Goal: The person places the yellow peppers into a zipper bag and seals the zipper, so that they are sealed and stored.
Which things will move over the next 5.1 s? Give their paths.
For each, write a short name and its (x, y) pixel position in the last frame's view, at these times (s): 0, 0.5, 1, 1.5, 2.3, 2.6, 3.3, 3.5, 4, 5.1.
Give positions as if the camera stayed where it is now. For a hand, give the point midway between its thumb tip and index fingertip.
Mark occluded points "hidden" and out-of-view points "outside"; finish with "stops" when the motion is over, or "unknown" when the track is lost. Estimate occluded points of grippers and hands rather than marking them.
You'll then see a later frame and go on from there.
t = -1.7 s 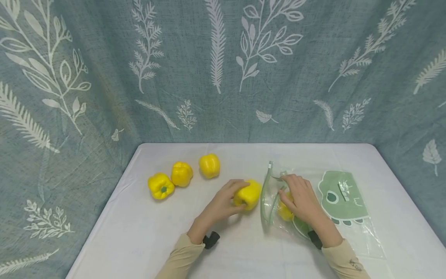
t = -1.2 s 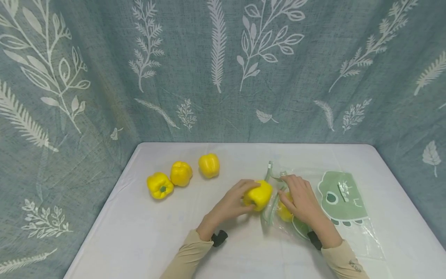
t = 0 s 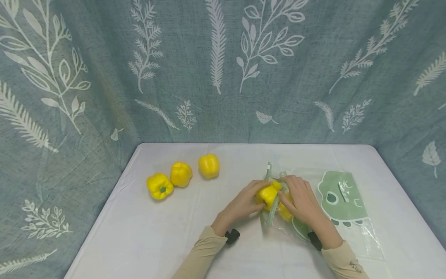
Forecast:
yellow bell pepper: (269, 195) (269, 193) (270, 192) (270, 191) (273, 189) (274, 189) (278, 189) stops
left hand: (258, 192) (257, 190) (255, 190) (255, 189) (258, 189) (258, 188) (262, 188) (263, 188) (266, 189) (252, 184)

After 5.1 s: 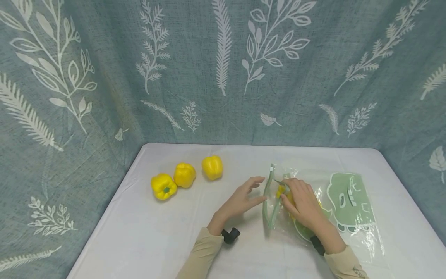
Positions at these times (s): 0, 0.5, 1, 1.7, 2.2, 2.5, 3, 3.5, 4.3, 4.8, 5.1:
left hand: (255, 186) (244, 182) (231, 177) (206, 174) (185, 174) (173, 175) (159, 175) (154, 176) stops

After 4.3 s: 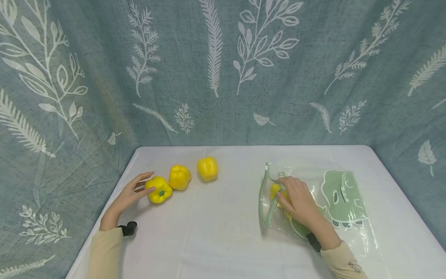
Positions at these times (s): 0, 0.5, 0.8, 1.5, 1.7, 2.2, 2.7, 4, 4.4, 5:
yellow bell pepper with green stem: (159, 190) (159, 190) (158, 191) (156, 194) (156, 196) (160, 198) (167, 198) (189, 195) (195, 193) (208, 192)
left hand: (147, 179) (147, 179) (147, 182) (148, 186) (148, 187) (152, 190) (159, 190) (182, 186) (187, 185) (199, 183)

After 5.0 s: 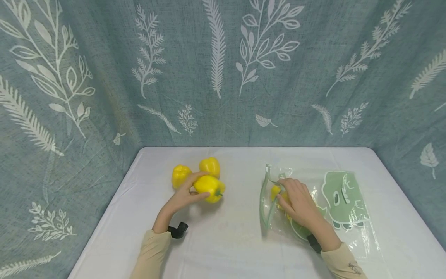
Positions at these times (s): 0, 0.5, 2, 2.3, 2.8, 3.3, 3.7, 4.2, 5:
yellow bell pepper with green stem: (209, 189) (222, 191) (253, 201) (257, 202) (258, 205) (260, 203) (263, 204) (264, 205) (271, 208)
left hand: (201, 182) (212, 184) (246, 194) (249, 194) (250, 196) (252, 196) (256, 196) (252, 196) (258, 201)

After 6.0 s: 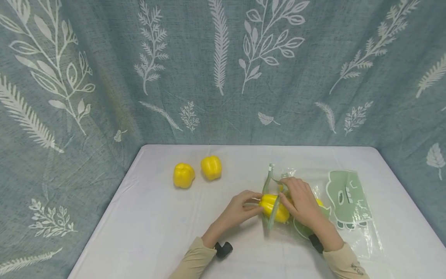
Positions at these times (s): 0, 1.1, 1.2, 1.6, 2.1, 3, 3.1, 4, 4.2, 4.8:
yellow bell pepper with green stem: (275, 208) (284, 216) (284, 216) (286, 217) stops
left hand: (253, 200) (261, 208) (262, 209) (264, 211) (264, 211) (267, 213) (268, 214) (264, 208) stops

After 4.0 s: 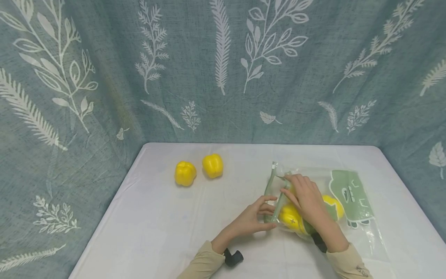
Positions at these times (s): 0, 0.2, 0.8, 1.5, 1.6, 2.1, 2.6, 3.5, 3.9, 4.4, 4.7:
left hand: (266, 209) (266, 208) (265, 209) (246, 194) (242, 191) (222, 178) (198, 170) (174, 167) (175, 167) stops

